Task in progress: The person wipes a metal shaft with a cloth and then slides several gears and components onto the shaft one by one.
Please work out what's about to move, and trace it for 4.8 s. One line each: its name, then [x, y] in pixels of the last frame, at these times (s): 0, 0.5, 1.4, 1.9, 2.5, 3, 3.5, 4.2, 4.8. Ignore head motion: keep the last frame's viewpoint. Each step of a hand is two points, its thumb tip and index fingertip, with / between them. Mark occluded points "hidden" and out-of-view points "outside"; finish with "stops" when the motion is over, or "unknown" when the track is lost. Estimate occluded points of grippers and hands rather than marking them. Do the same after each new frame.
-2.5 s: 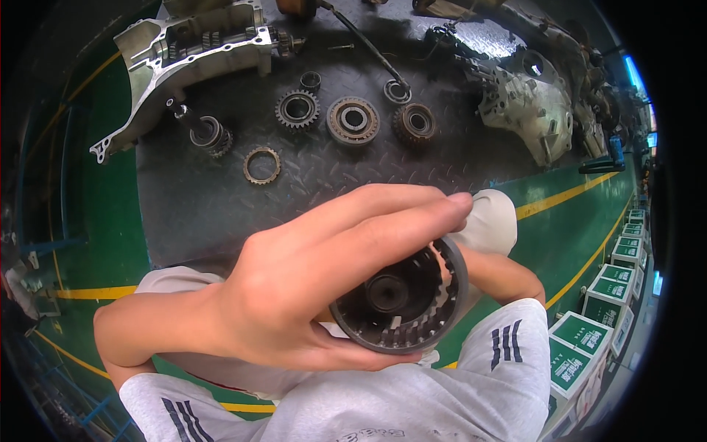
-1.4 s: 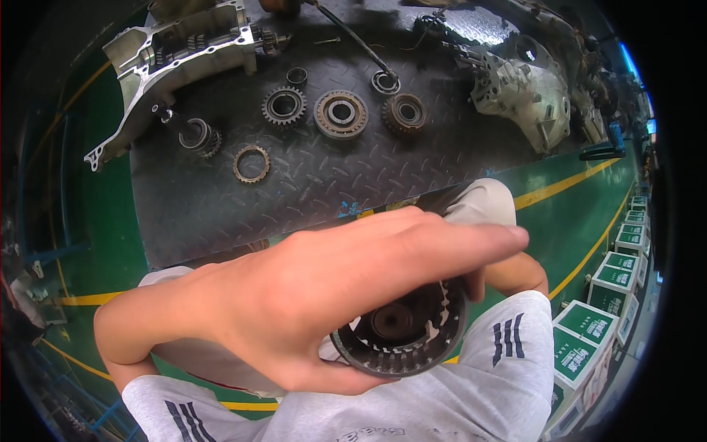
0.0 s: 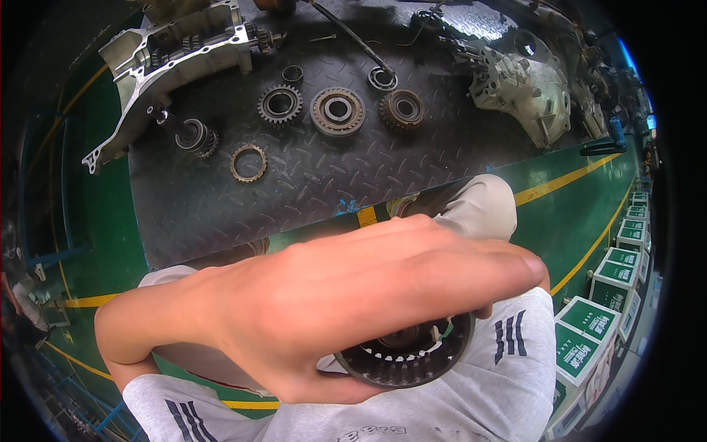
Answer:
long splined shaft with synchronizer hub: [404, 345] [404, 339] [349, 247] [363, 208] [355, 205] [352, 222] [351, 220] stops
brass synchronizer ring: [249, 164] [249, 164] [249, 164] [249, 164] [306, 200] [321, 208] [322, 209] [324, 199] [315, 205]
short input shaft with gear and bearing: [188, 133] [188, 133] [188, 133] [188, 133] [188, 133] [188, 133] [188, 133] [188, 133] [204, 145]
left hand: [424, 382]/[502, 262] [408, 374]/[507, 261] [345, 300]/[411, 202] [249, 186]/[250, 114] [308, 249]/[309, 158] [312, 249]/[310, 174] [302, 223]/[298, 162] [174, 142]/[182, 122] [187, 168]/[181, 136]
right hand: [380, 293]/[367, 279] [380, 295]/[372, 281] [372, 274]/[362, 267] [381, 253]/[395, 248] [373, 252]/[390, 248] [372, 258]/[381, 252] [374, 258]/[386, 250] [376, 251]/[389, 245] [375, 248]/[387, 242]

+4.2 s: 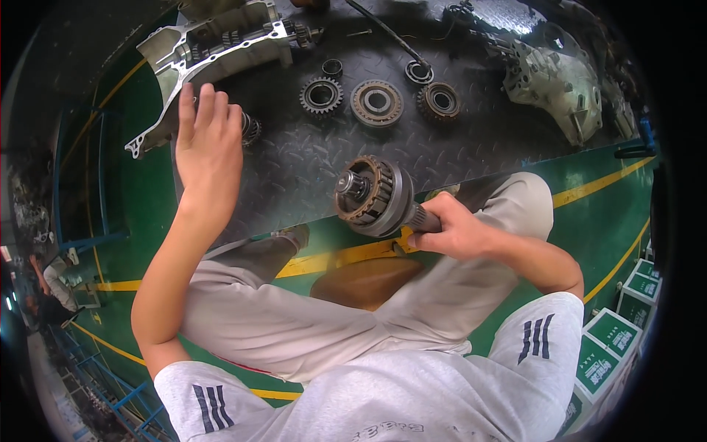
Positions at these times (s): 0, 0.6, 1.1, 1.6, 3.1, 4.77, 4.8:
long splined shaft with synchronizer hub: [389, 203] [388, 204] [386, 211] [394, 210] [335, 48] [211, 50] [212, 52]
brass synchronizer ring: [362, 188] [354, 193] [355, 202] [365, 205] hidden hidden hidden
short input shaft with gear and bearing: [247, 128] [245, 133] [292, 191] [326, 198] hidden [324, 131] [324, 131]
left hand: [215, 131]/[223, 112] [229, 155]/[223, 125] [264, 214]/[258, 176] [298, 221]/[298, 184] [344, 136]/[339, 115] [294, 100]/[301, 72] [294, 99]/[300, 73]
right hand: [411, 240]/[424, 235] [411, 237]/[422, 232] [411, 241]/[419, 235] [425, 236]/[428, 231] [308, 29]/outside [445, 130]/[442, 103] [445, 130]/[442, 103]

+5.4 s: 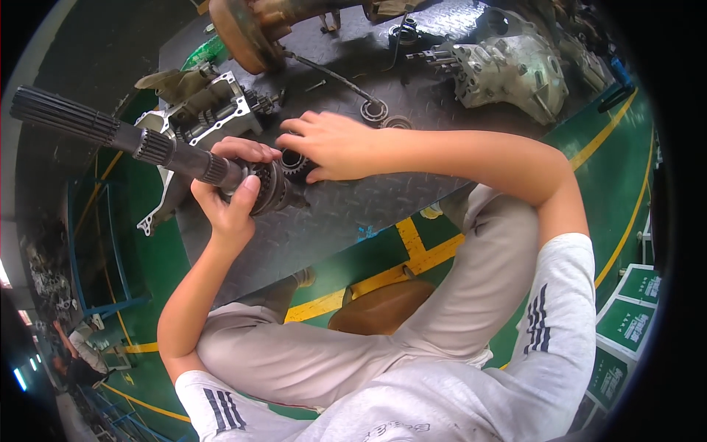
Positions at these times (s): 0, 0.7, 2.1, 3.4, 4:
long splined shaft with synchronizer hub: [179, 157] [176, 152] [189, 139] [267, 116] [250, 114]
steel toothed gear: [293, 160] [294, 166] [314, 103] [289, 130] [289, 130]
left hand: [254, 179]/[255, 155] [249, 179]/[251, 155] [262, 177]/[266, 151] [306, 184]/[277, 138] [298, 183]/[268, 134]
right hand: [314, 175]/[291, 147] [299, 184]/[293, 160] [302, 98]/[330, 106] unknown

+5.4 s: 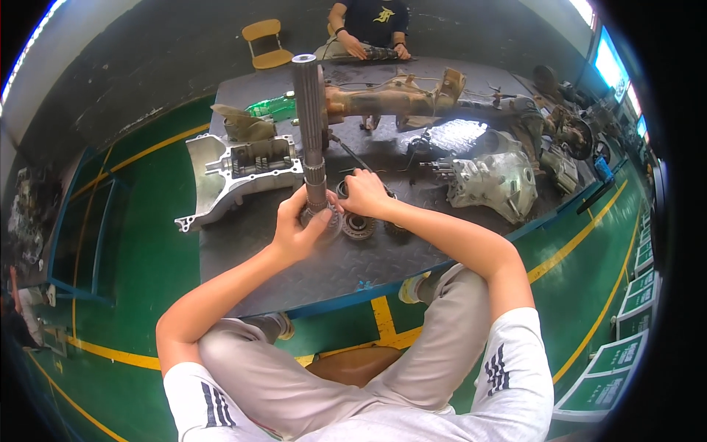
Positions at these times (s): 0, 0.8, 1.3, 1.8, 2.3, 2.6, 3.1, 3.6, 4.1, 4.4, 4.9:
long splined shaft with synchronizer hub: [315, 166] [315, 184] [237, 156] [257, 158] [246, 171] [249, 157] [262, 152] [287, 160] [230, 178] [231, 174] [237, 166]
short input shaft with gear and bearing: hidden [328, 248] [300, 242] [297, 241] [293, 240] [299, 237] [310, 240] [327, 244] [303, 245] stops
steel toothed gear: [346, 190] [334, 58] [301, 190] [310, 199] [307, 213] [315, 211] [311, 210] [317, 212] [284, 225] [287, 224] [289, 218]
left hand: [328, 213]/[329, 201] [326, 217]/[327, 205] [281, 211]/[275, 192] [283, 212]/[268, 182] [269, 222]/[258, 184] [265, 215]/[266, 179] [283, 219]/[278, 182] [316, 232]/[317, 188] [273, 227]/[272, 185] [268, 231]/[266, 181] [264, 216]/[259, 178]
right hand: [339, 204]/[350, 187] [280, 115]/[296, 60] [288, 217]/[292, 175] [298, 222]/[304, 185] [286, 203]/[291, 181] [284, 197]/[286, 178] [289, 202]/[292, 181] [310, 209]/[306, 183] [274, 218]/[272, 198] [277, 214]/[276, 192] [283, 214]/[292, 188]

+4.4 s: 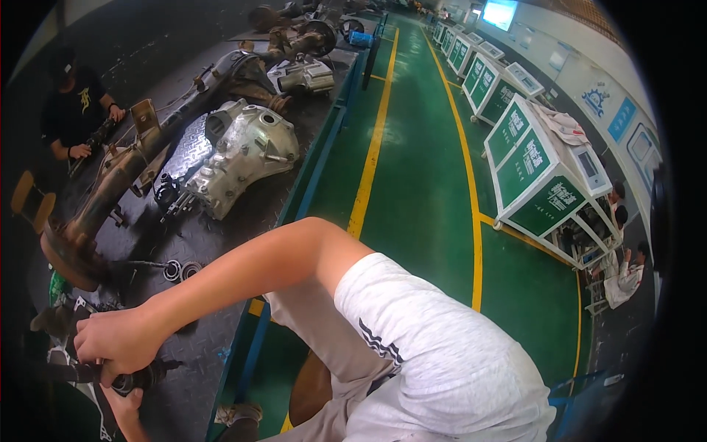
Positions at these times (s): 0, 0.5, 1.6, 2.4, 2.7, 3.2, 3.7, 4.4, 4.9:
long splined shaft with synchronizer hub: [80, 373] [76, 364] [86, 342] [81, 346] [74, 356] [75, 368] [75, 365] [78, 355] [78, 355]
steel toothed gear: [128, 380] [123, 377] [125, 364] [118, 361] [115, 366] [116, 370] [116, 370] [120, 365] [121, 367]
left hand: [135, 386]/[100, 349] [121, 380]/[95, 353] [135, 360]/[116, 337] [132, 365]/[108, 332] [126, 370]/[102, 335] [128, 377]/[102, 345] [127, 375]/[100, 343] [146, 371]/[108, 338] [145, 370]/[107, 339]
right hand: [114, 385]/[99, 369] [114, 383]/[99, 359] [196, 322]/[179, 309] [175, 264]/[162, 256] [200, 285]/[177, 260] [210, 283]/[187, 266] stops

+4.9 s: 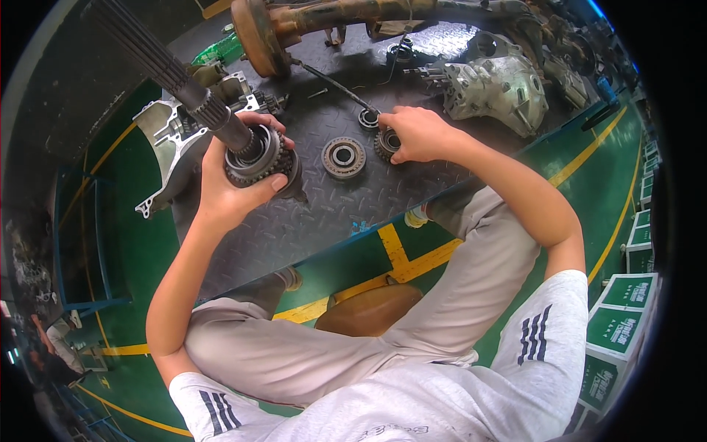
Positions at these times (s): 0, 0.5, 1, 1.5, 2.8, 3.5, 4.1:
long splined shaft with synchronizer hub: [210, 110] [220, 106] [229, 103] [260, 124] [239, 112] [247, 106] [236, 98]
steel toothed gear: [256, 157] [258, 155] [260, 152] [272, 152] [271, 166] [274, 162] [265, 151]
bronze synchronizer ring: [389, 141] [389, 140] [288, 62] [194, 73] [255, 157] [258, 161] [239, 155]
right hand: [398, 160]/[386, 126] [400, 160]/[387, 125] [337, 96]/[325, 35] [191, 111]/outside [397, 156]/[399, 126] [352, 177]/[335, 136] [349, 172]/[335, 136]

